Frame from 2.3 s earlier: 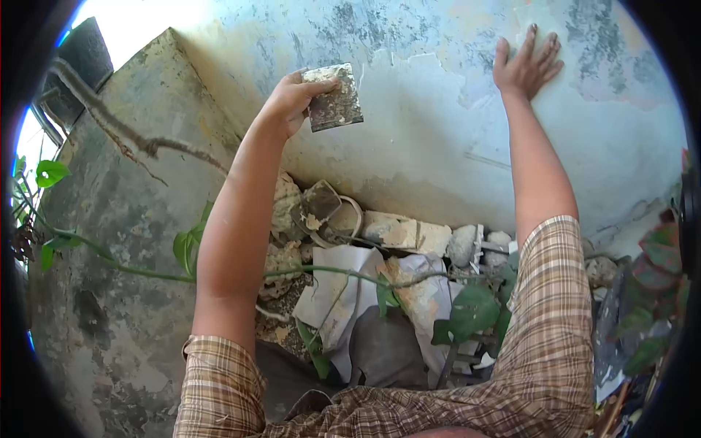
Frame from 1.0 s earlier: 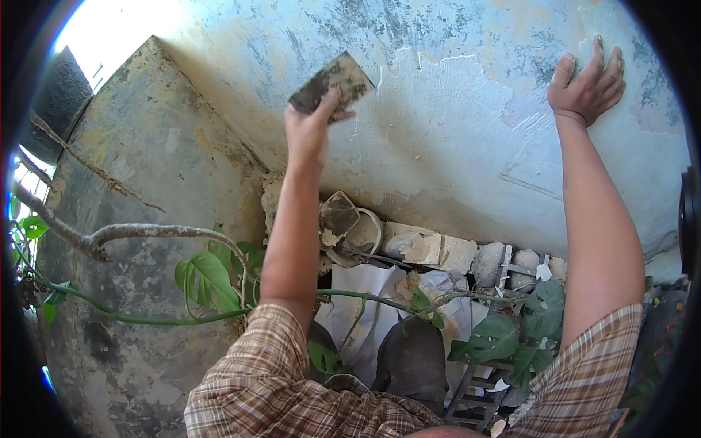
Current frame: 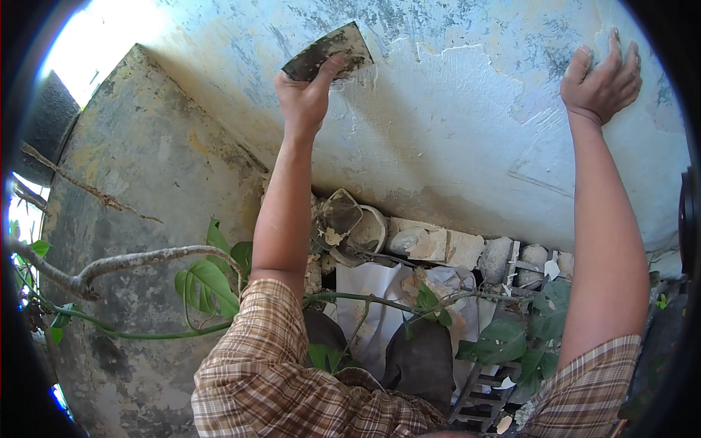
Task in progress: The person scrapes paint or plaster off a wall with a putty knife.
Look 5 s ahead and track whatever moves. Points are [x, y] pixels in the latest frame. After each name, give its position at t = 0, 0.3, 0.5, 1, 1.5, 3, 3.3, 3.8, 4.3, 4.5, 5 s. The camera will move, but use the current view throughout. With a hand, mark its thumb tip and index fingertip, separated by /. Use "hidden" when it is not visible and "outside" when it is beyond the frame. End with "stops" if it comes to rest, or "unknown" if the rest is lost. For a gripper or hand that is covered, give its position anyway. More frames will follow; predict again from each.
flat metal scraper blade: [330, 55] [338, 49] [335, 49] [343, 39] [347, 27] [370, 19] [373, 24] [368, 12] [387, 13] [386, 9] [346, 26]
left hand: [342, 59]/[341, 51] [340, 55]/[339, 46] [346, 54]/[345, 42] [350, 42]/[349, 31] [350, 29]/[347, 15] [381, 27]/[371, 14] [375, 26]/[369, 16] [372, 15]/[377, 7] [386, 13]/[386, 7] [389, 8]/[389, 1] [367, 44]/[364, 31]

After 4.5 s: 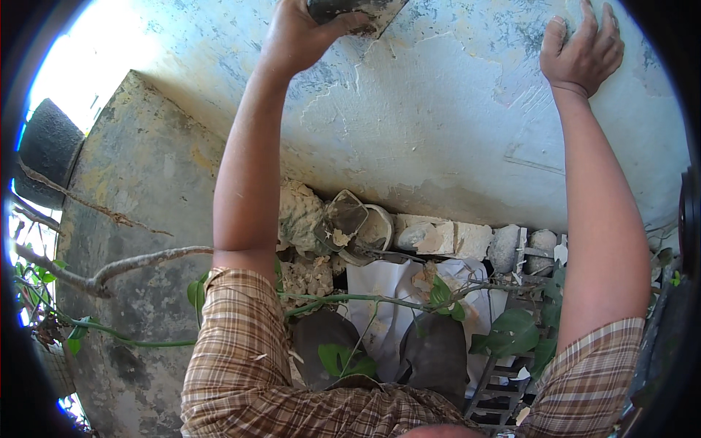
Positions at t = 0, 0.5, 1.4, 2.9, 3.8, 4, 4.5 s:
flat metal scraper blade: [357, 12] [321, 34] [373, 137] [353, 124] [350, 114] [359, 118] [357, 111]
left hand: [359, 10]/[359, 3] [342, 48]/[340, 35] [376, 142]/[357, 126] [353, 131]/[331, 115] [360, 124]/[331, 109] [358, 127]/[331, 111] [365, 122]/[337, 105]
right hand: [563, 22]/outside [550, 9]/outside [562, 15]/outside stops

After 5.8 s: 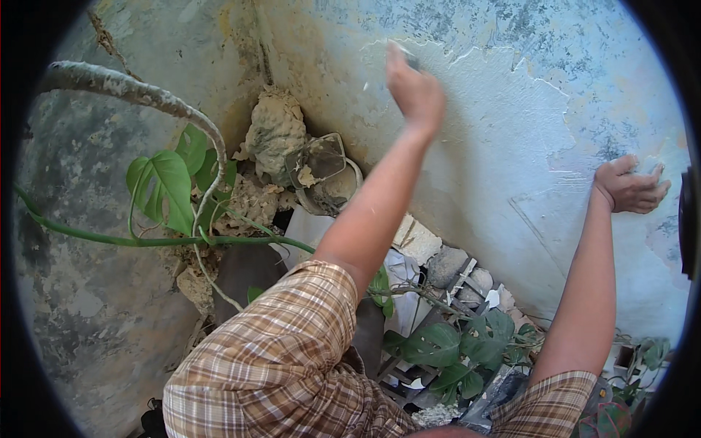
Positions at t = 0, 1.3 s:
flat metal scraper blade: [406, 57] [380, 34]
left hand: [409, 69]/[394, 41] [386, 34]/[379, 33]

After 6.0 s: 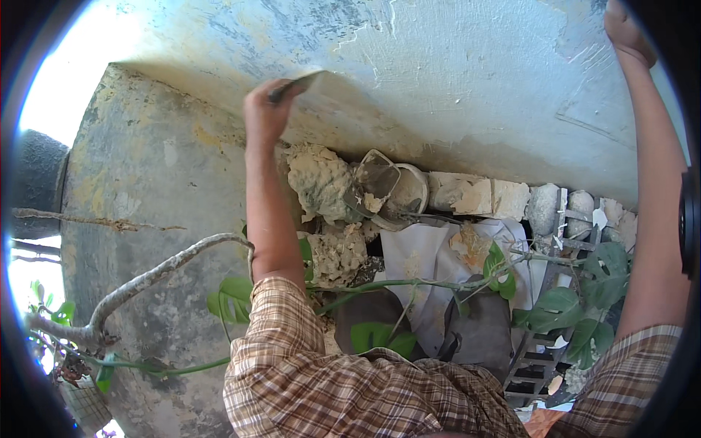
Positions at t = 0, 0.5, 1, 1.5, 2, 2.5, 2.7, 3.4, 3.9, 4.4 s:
flat metal scraper blade: [296, 85] [297, 83] [366, 123] [410, 91] [395, 88] [392, 84] [375, 87] [389, 80] [378, 74] [371, 77]
left hand: [303, 85]/[300, 80] [298, 84]/[296, 77] [364, 114]/[347, 103] [427, 105]/[388, 88] [410, 100]/[378, 86] [408, 94]/[377, 84] [393, 97]/[362, 87] [401, 95]/[372, 79] [394, 91]/[367, 75] [387, 92]/[358, 73]

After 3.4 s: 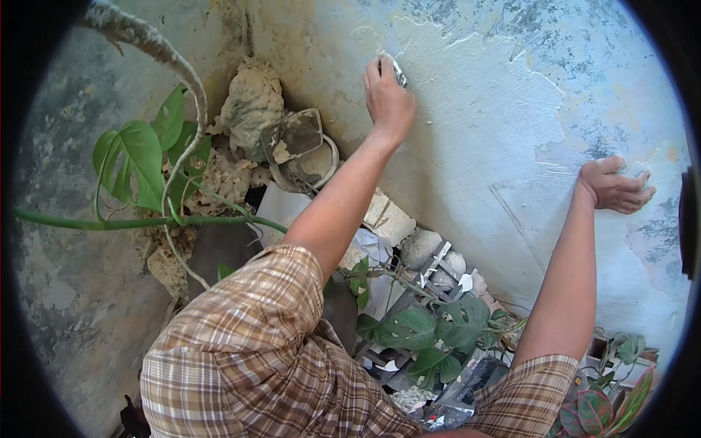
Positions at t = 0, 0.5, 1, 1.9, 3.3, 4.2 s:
flat metal scraper blade: [395, 69] [393, 59] [386, 56] [380, 40] hidden [167, 305]
left hand: [393, 86]/[385, 58] [391, 79]/[384, 52] [386, 75]/[380, 45] [396, 69]/[385, 41] [345, 54]/[334, 44] [155, 309]/[159, 287]
right hand: [620, 154]/[645, 169] [618, 154]/[644, 170] [618, 153]/[644, 169] [618, 150]/[644, 168] [609, 138]/[637, 152] [507, 144]/[549, 134]

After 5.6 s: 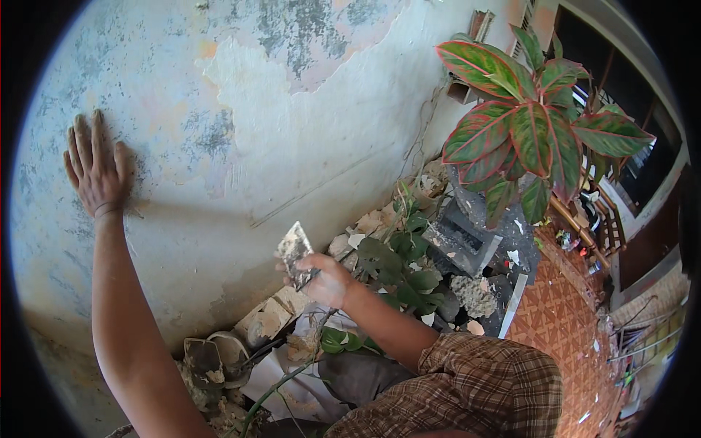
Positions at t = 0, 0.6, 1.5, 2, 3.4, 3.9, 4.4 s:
flat metal scraper blade: [296, 255] [326, 167] [287, 88] [312, 57] hidden [210, 125] [226, 79]
right hand: [303, 254]/[291, 246] [313, 186]/[316, 149] [273, 114]/[301, 81] [297, 69]/[322, 59] [331, 48]/[340, 51] [209, 143]/[217, 100] [211, 101]/[235, 62]

